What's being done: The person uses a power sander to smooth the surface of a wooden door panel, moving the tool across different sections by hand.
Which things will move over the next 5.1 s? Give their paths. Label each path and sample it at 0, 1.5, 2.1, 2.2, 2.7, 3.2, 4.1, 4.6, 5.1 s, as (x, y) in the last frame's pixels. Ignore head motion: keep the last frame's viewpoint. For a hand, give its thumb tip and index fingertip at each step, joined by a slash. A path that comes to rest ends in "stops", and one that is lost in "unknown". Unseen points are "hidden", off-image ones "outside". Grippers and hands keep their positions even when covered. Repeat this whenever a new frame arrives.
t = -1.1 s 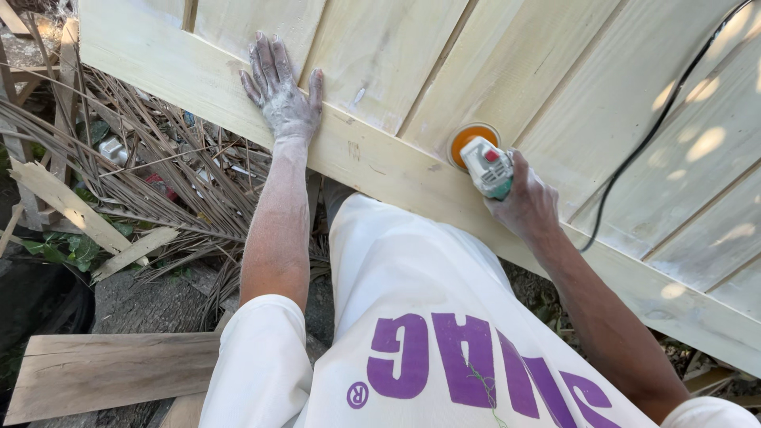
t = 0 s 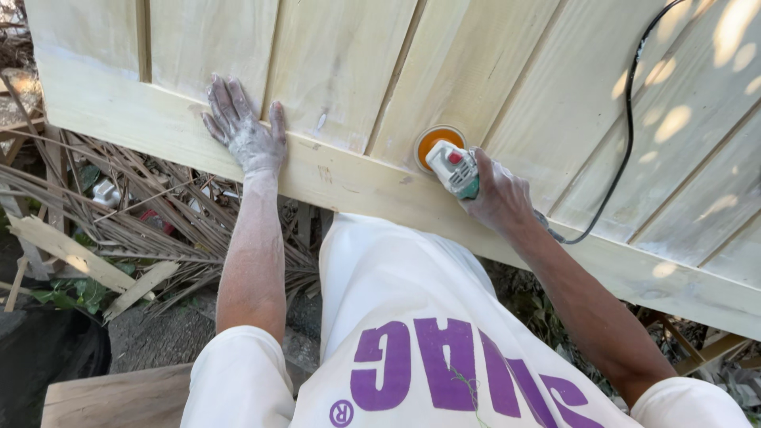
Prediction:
green and white corded power sander with orange disc: (455, 170) hidden outside outside outside outside (475, 175) (662, 50) (669, 262)
left hand: (278, 104)/(231, 78) (277, 103)/(228, 74) (297, 19)/(230, 18) (299, 17)/(231, 16) (297, 15)/(231, 15) (297, 14)/(230, 13) (345, 111)/(263, 60) (346, 122)/(269, 76) (436, 225)/(432, 183)

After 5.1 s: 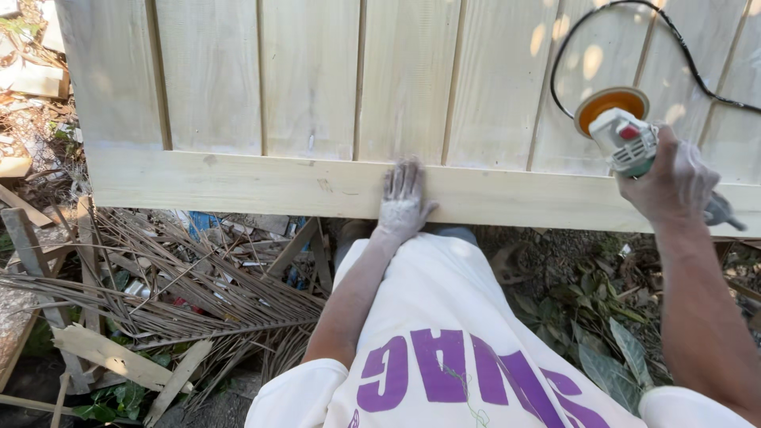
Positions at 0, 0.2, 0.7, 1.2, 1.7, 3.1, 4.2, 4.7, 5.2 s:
green and white corded power sander with orange disc: (629, 145) (619, 161) (532, 156) (516, 59) (480, 138) outside outside outside (544, 97)
left hand: (429, 198)/(413, 160) (444, 202)/(436, 165) (453, 182)/(422, 166) (389, 161)/(331, 167) (387, 160)/(331, 166) (385, 164)/(330, 169) (384, 166)/(331, 170) (383, 164)/(329, 169) (385, 157)/(330, 168)
right hand: (614, 159)/(658, 127) (618, 181)/(647, 144) (540, 176)/(543, 132) (524, 84)/(532, 33) (498, 148)/(490, 107) outside outside outside (551, 118)/(558, 72)

